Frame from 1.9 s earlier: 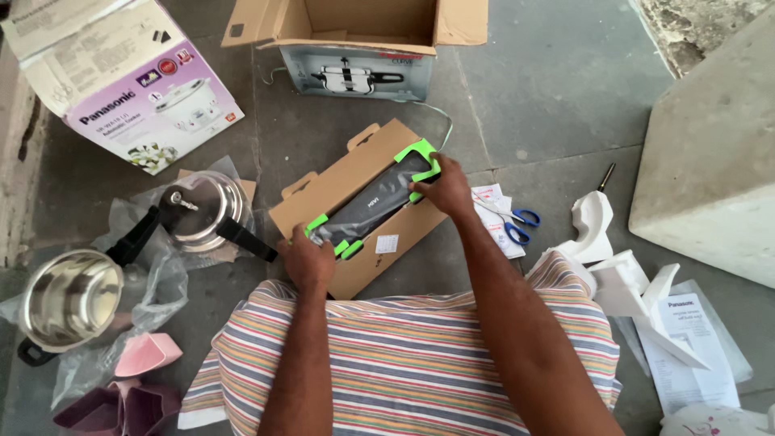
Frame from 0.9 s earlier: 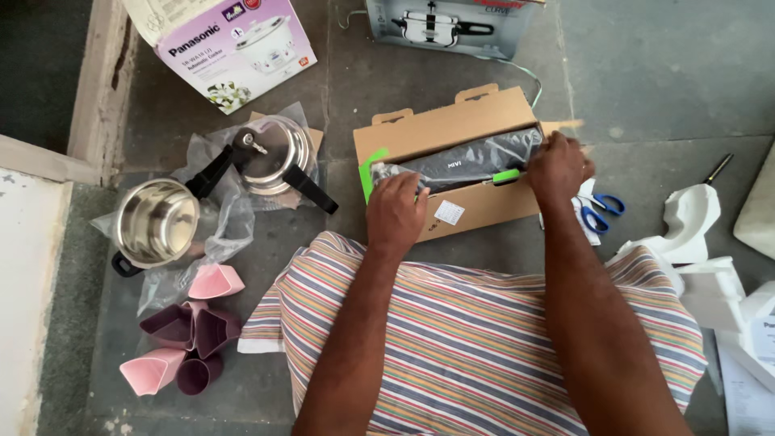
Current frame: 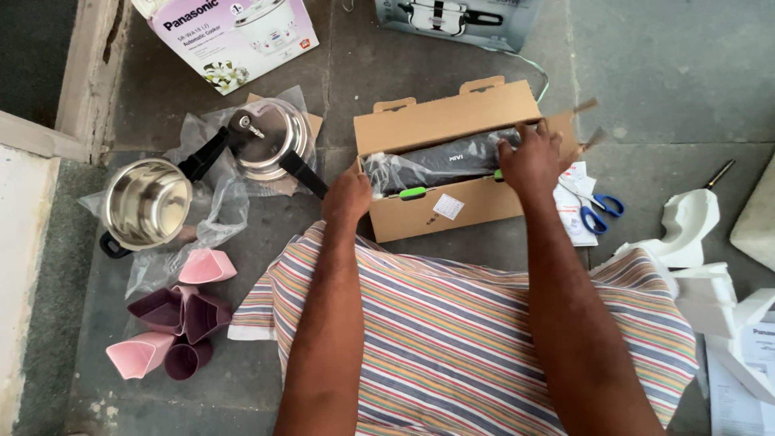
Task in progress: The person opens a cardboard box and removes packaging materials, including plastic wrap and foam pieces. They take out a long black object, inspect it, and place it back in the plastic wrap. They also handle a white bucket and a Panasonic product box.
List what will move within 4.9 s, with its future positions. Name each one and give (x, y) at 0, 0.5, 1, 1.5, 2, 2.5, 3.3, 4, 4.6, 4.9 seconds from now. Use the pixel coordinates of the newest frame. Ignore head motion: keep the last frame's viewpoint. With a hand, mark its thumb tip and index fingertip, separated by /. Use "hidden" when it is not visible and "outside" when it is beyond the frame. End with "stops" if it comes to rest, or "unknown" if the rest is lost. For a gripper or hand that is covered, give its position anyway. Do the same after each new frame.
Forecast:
long brown cardboard box with green tabs: (451, 166) (459, 163) (466, 168) (472, 167) (469, 164) (474, 160) stops
long black speaker in plastic wrap: (451, 161) (459, 155) (468, 164) (471, 161) (465, 140) (462, 138) (516, 158) (571, 194) (463, 241) (453, 247)
left hand: (361, 175)/(356, 182) (373, 174)/(368, 176) (378, 176)/(378, 176) (374, 165)/(377, 161) (371, 143)/(381, 151) (384, 132)/(379, 127) (373, 199)/(399, 147) (465, 276)/(480, 211) (382, 244)/(408, 223) (379, 247)/(397, 228)
right hand: (502, 145)/(518, 124) (431, 173)/(424, 159) (448, 160)/(440, 144) (459, 176)/(446, 142) (469, 163)/(459, 119) (463, 159)/(444, 112) (677, 119)/(682, 98) (771, 131)/(706, 110) (518, 228)/(522, 224) (502, 235)/(504, 231)

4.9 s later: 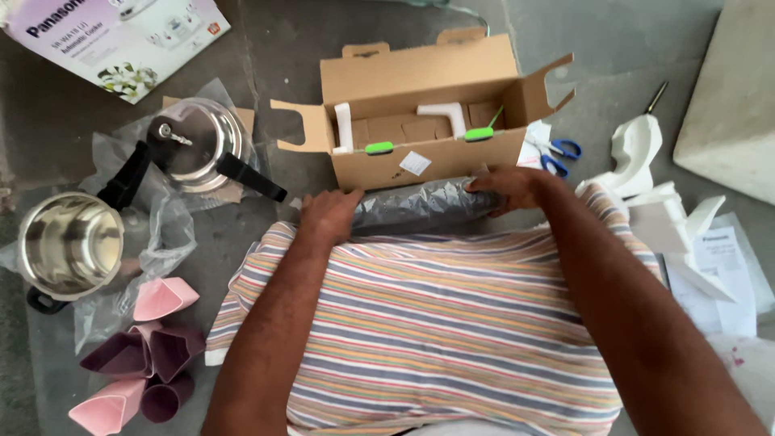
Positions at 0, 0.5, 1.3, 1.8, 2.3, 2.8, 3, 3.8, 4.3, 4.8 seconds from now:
long brown cardboard box with green tabs: (424, 119) (424, 119) (423, 94) (423, 95) (421, 86) (428, 73) stops
long black speaker in plastic wrap: (420, 207) (415, 202) (412, 190) stops
white U-shaped foam insert: (446, 114) (446, 114) (446, 114) (454, 98) (430, 68) (421, 103) (419, 107) (443, 121) (437, 130) (448, 137)
left hand: (342, 224)/(357, 200) (341, 219)/(336, 189) (364, 145)/(369, 144) (381, 160)/(372, 136) (386, 124)/(366, 91) (395, 81)/(398, 74) (394, 86)/(397, 83) (422, 79)/(419, 95) (423, 78)/(425, 90) (422, 84)/(423, 104)
right hand: (469, 185)/(469, 180) (476, 158)/(496, 154) (460, 137)/(454, 123) (436, 123)/(464, 125) (459, 73)/(442, 71) (439, 93)/(433, 98) (446, 86)/(432, 80) (464, 70)/(441, 96) (457, 99)/(438, 95) (451, 89)/(446, 94)

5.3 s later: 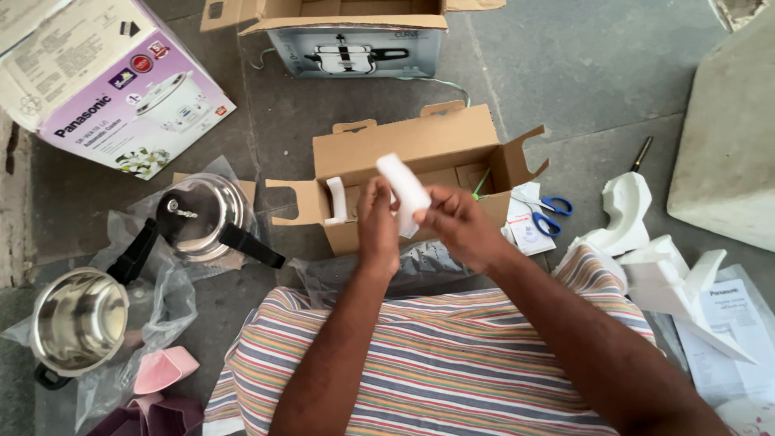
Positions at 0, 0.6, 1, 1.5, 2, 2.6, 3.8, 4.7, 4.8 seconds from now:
white U-shaped foam insert: (404, 191) (429, 178) (438, 183) (434, 191) (435, 211) (440, 210) (414, 241) (414, 254) (419, 259)
left hand: (379, 179)/(394, 179) (430, 201)/(436, 201) (421, 202)/(443, 199) (431, 207)/(421, 183) (427, 214)/(420, 205) (441, 232)/(424, 193) (339, 206)/(335, 191) (341, 188)/(334, 177) (336, 182)/(331, 170)
right hand: (415, 214)/(401, 199) (455, 173)/(436, 169) (462, 180)/(456, 138) (462, 195)/(453, 159) (458, 215)/(447, 193) (456, 220)/(446, 195) (422, 240)/(418, 227) (415, 242)/(423, 237) (413, 238)/(426, 241)

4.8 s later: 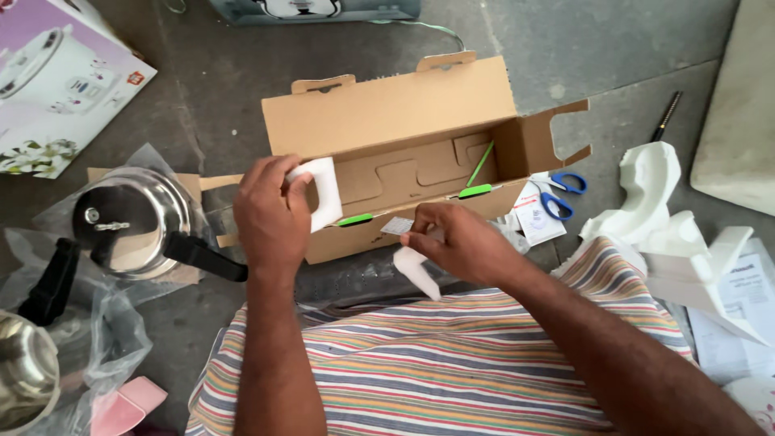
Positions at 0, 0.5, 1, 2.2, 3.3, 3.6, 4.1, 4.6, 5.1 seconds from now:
white U-shaped foam insert: (415, 266) (417, 267) (425, 237) (420, 262) (439, 273) (427, 241) (425, 239) (454, 211) (446, 210)
white U-shaped foam insert: (322, 191) (319, 182) (395, 182) (405, 230) (382, 191) (397, 199) (400, 202) (404, 178) (435, 177)
left hand: (304, 177)/(295, 162) (259, 157)/(260, 153) (357, 192)/(351, 165) (412, 229)/(398, 201) (342, 171)/(358, 163) (330, 170)/(356, 157) (369, 187)/(358, 176) (318, 177)/(325, 178) (322, 172)/(333, 162)
right hand: (408, 241)/(422, 240) (414, 226)/(413, 215) (422, 209)/(415, 188) (414, 233)/(409, 197) (439, 229)/(411, 171) (437, 208)/(420, 173) (426, 187)/(433, 167) (472, 149)/(461, 145) (470, 144)/(461, 143)

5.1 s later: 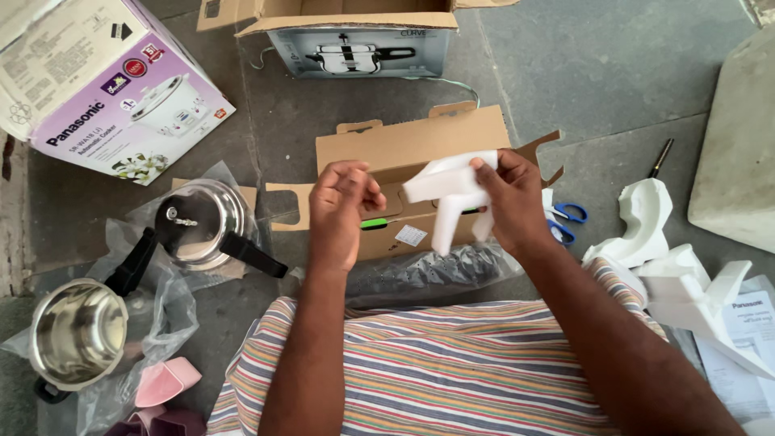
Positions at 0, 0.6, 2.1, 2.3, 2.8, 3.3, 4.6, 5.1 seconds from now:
long brown cardboard box with green tabs: (415, 183) (415, 183) (415, 183) (415, 183) (419, 174) (411, 196) (420, 211) (423, 215)
white U-shaped foam insert: (457, 216) (483, 243) (401, 240) (401, 252) (362, 214) (349, 212) (412, 293) (432, 289)
white U-shaped foam insert: (446, 177) (412, 182) (396, 199) (402, 200) (337, 173) (326, 175) (389, 334) (404, 348)
left hand: (359, 172)/(368, 169) (360, 183)/(372, 169) (395, 190)/(395, 188) (412, 200)/(414, 197) (355, 172)/(349, 167) (343, 176)/(341, 178) (405, 284)/(402, 282) (411, 285)/(409, 292)
right hand: (476, 162)/(469, 161) (483, 171)/(469, 173) (438, 229)/(425, 216) (428, 242)/(418, 227) (456, 241)/(444, 216) (478, 231)/(465, 218) (499, 239)/(507, 240) (498, 223)/(498, 223)

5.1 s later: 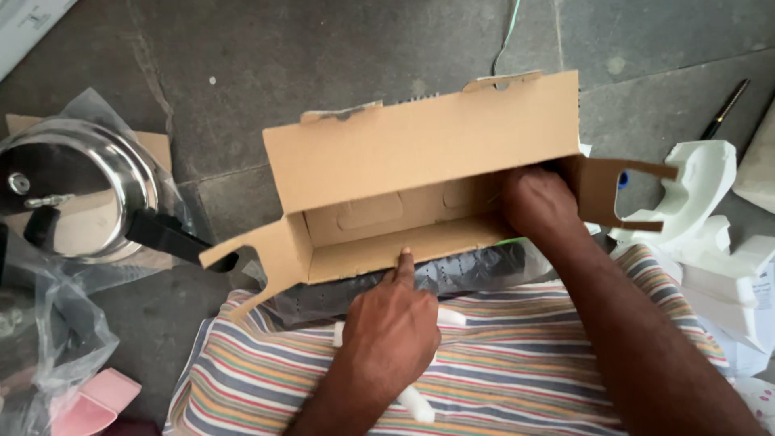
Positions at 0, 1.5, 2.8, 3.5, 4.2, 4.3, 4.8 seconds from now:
white U-shaped foam insert: (446, 319) (449, 340) (420, 193) (481, 214) (482, 221) (470, 210) (521, 206)
white U-shaped foam insert: (414, 402) (445, 287) (403, 238) (416, 205) (425, 220) (413, 219) (303, 218)
small thin wooden stick: hidden (455, 154) (684, 18) stops
left hand: (420, 316)/(414, 314) (458, 270)/(447, 263) (366, 181)/(403, 173) (418, 230)/(406, 187) (434, 261)/(416, 216) (415, 248)/(398, 209) (315, 205)/(289, 187)
right hand: (514, 188)/(513, 186) (521, 226)/(518, 215) (468, 239)/(505, 201) (469, 237)/(465, 179) (451, 261)/(507, 154) (465, 253)/(539, 141) (571, 232)/(551, 207)

